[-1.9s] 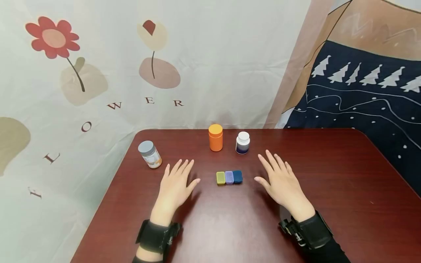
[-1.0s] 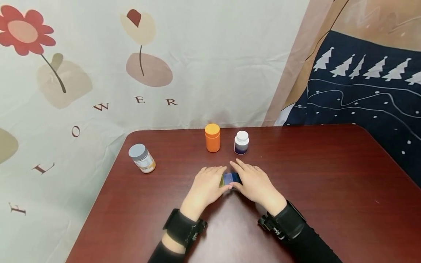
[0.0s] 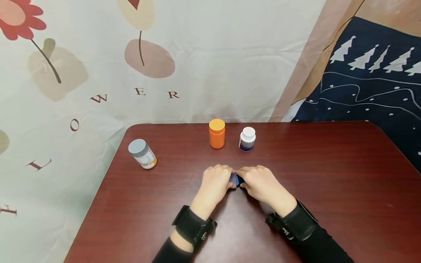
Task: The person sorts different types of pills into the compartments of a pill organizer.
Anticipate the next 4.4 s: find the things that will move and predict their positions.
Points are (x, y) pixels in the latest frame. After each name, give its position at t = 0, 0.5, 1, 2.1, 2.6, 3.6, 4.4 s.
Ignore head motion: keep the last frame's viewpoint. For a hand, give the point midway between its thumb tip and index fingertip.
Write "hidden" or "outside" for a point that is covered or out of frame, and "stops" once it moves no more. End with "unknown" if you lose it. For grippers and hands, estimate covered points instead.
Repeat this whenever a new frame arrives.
white pill bottle with navy label: (247, 142) (247, 142) (247, 142) (245, 143) (249, 147) (261, 189) (231, 199)
white bottle cap: (249, 132) (249, 132) (249, 132) (246, 133) (250, 136) (264, 179) (235, 194)
left hand: (235, 180) (237, 181) (237, 181) (237, 181) (237, 181) (229, 176) (239, 195)
right hand: (240, 179) (240, 166) (243, 161) (242, 134) (246, 138) (258, 180) (228, 197)

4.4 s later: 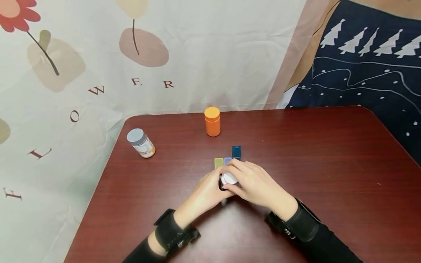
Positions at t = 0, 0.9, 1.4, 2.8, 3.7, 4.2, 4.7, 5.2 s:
right hand: (223, 180) (226, 177) (227, 179) (232, 177) (227, 177) (227, 175) (229, 176) (231, 176)

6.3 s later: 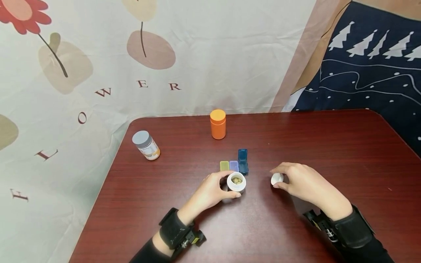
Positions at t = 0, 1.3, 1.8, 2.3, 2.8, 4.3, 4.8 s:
white pill bottle with navy label: (236, 183) (235, 186) (236, 186) (236, 185) (258, 155) (253, 161) (252, 161)
white bottle cap: (277, 179) (285, 185) stops
left hand: (240, 187) (236, 187) (231, 163) (233, 165) stops
right hand: (275, 182) (281, 185) (239, 189) (235, 186) (257, 156) stops

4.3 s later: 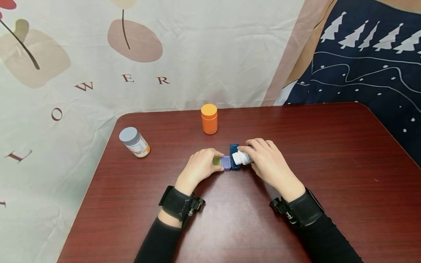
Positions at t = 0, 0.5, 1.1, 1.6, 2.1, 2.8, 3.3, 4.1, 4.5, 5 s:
white pill bottle with navy label: (245, 157) (244, 157) (243, 156) (242, 157) (246, 156) (239, 167) (228, 191) stops
left hand: (226, 163) (226, 163) (226, 163) (226, 163) (226, 163) (226, 163) (225, 163) (225, 163) (225, 163) (215, 163)
right hand: (248, 156) (248, 154) (246, 154) (244, 154) (249, 155) (240, 168) (226, 195) (228, 197) (226, 196) (230, 194)

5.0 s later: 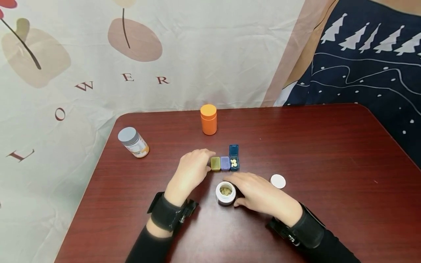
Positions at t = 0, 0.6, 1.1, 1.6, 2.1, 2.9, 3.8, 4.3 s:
white bottle cap: (278, 182) (275, 184) (277, 181) (268, 178) (245, 176) (227, 191) stops
left hand: (214, 164) (227, 192) (231, 199) stops
right hand: (229, 195) (266, 185) (275, 185) (264, 180) (245, 184) (226, 193) stops

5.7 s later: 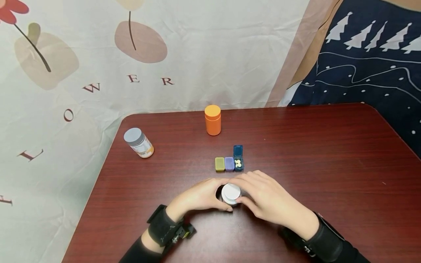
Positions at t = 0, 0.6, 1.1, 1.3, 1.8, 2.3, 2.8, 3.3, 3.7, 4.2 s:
white pill bottle with navy label: (230, 197) (230, 197) (229, 197) (230, 197) (230, 196) (245, 190) (264, 163) (247, 131) (239, 126) (238, 127)
white bottle cap: (232, 192) (231, 192) (231, 193) (231, 193) (231, 192) (248, 182) (268, 152) (250, 119) (240, 116) (240, 118)
right hand: (233, 193) (232, 191) (229, 191) (231, 191) (230, 196) (244, 184) (263, 152) (247, 120) (238, 116) (239, 117)

